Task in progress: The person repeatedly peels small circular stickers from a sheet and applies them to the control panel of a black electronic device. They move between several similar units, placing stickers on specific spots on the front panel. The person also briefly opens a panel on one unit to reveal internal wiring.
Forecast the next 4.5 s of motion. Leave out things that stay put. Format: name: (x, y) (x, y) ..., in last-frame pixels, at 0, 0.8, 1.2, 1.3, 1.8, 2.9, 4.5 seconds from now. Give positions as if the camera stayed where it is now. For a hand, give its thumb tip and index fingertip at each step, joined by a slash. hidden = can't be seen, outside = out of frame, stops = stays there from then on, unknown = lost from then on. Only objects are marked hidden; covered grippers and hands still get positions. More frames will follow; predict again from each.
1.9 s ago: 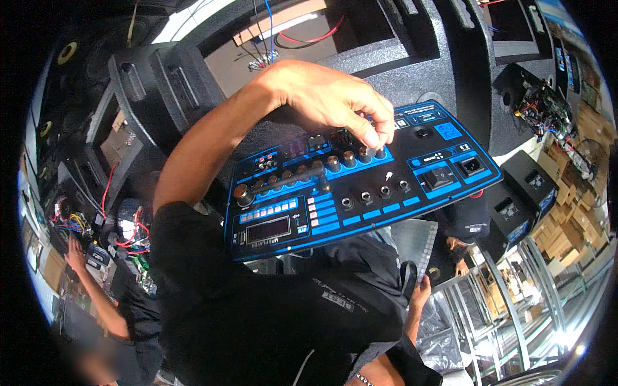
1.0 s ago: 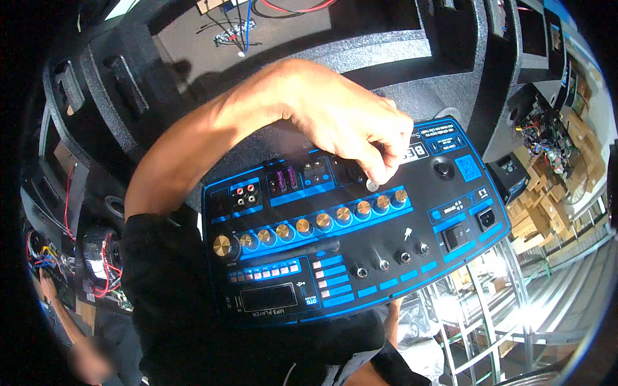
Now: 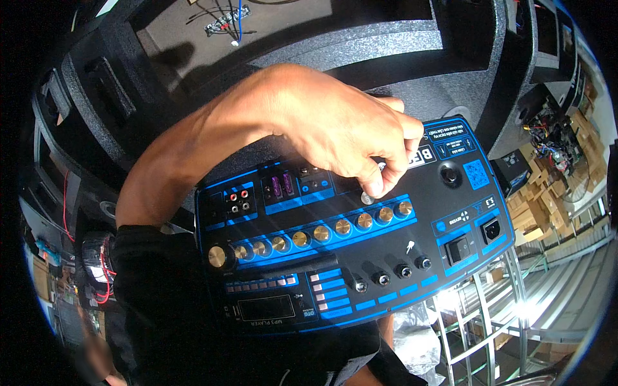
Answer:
clear plastic sticker sheet: hidden hidden hidden hidden hidden (448, 236) (526, 245)
left hand: (374, 194)/(368, 181) (362, 196)/(367, 185) (379, 181)/(390, 162) (379, 180)/(393, 159) (370, 180)/(395, 158) (485, 310)/(494, 309) (522, 251)/(528, 248)
right hand: (386, 279)/(391, 273) (383, 284)/(387, 277) (381, 285)/(386, 277) (381, 285)/(386, 277) (375, 277)/(381, 269) (443, 251)/(451, 246) (518, 253)/(520, 245)

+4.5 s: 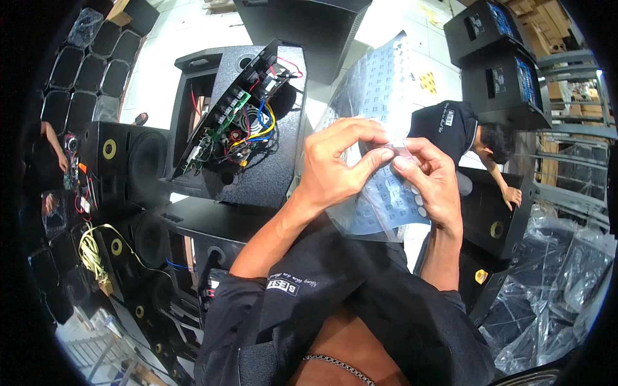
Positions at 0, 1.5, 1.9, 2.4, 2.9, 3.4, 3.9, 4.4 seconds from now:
clear plastic sticker sheet: (373, 145) (415, 130) (374, 118) (406, 139) (413, 153) (439, 174) hidden hidden
small round silver sticker: hidden (424, 121) (344, 101) (209, 91) (238, 94) (238, 102) (235, 108) (237, 107)
left hand: (388, 154)/(383, 138) (414, 127)/(408, 122) (336, 105)/(340, 106) (208, 89)/(212, 96) (239, 91)/(246, 96) (241, 101)/(243, 105) stops
right hand: (396, 163)/(392, 149) (428, 132)/(413, 110) (419, 113)/(413, 95) (444, 132)/(445, 122) (445, 161)/(446, 152) (446, 165)/(447, 156) (443, 170)/(443, 164) (473, 196)/(470, 198)

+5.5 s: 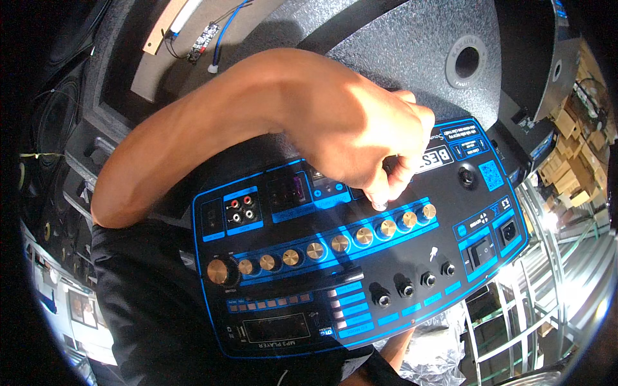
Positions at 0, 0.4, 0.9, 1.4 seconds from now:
left hand: (377, 193)/(371, 183) (385, 189)/(392, 170) (384, 184)/(393, 164) (359, 198)/(381, 171)
right hand: (414, 284)/(414, 279) (413, 283)/(414, 279) (411, 281)/(412, 276) (402, 263)/(405, 258)

